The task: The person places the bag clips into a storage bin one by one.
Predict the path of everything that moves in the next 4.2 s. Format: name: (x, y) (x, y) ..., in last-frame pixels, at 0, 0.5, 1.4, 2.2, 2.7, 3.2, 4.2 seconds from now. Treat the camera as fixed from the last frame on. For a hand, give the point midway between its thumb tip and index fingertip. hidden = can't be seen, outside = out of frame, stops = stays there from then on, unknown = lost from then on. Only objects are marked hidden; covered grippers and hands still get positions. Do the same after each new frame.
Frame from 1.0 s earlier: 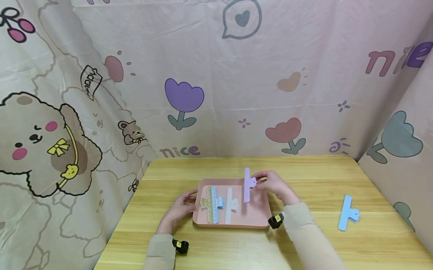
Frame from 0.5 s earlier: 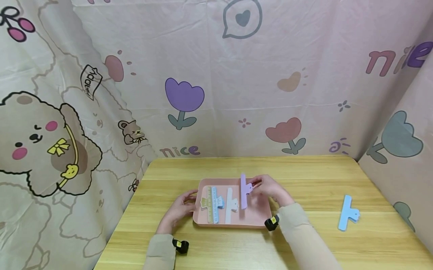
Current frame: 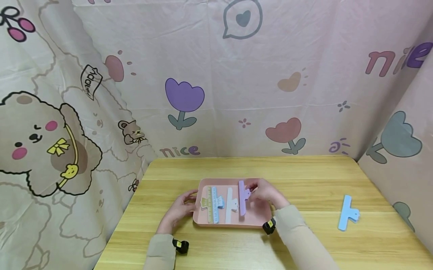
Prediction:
plain light blue bag clip: (347, 213) (347, 213) (347, 213) (347, 213) (347, 213) (347, 212) (325, 206)
right hand: (244, 199) (246, 195) (296, 191) (343, 198) (350, 206) (352, 214) (332, 209)

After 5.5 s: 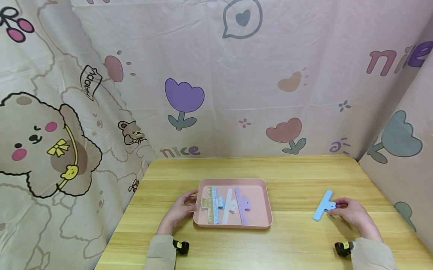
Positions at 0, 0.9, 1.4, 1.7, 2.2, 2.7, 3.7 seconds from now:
plain light blue bag clip: (325, 205) (314, 197) (300, 189) (290, 185) (276, 180) (266, 183) (258, 193)
right hand: (330, 208) (320, 200) (305, 192) (294, 187) (279, 180) (268, 183) (258, 191)

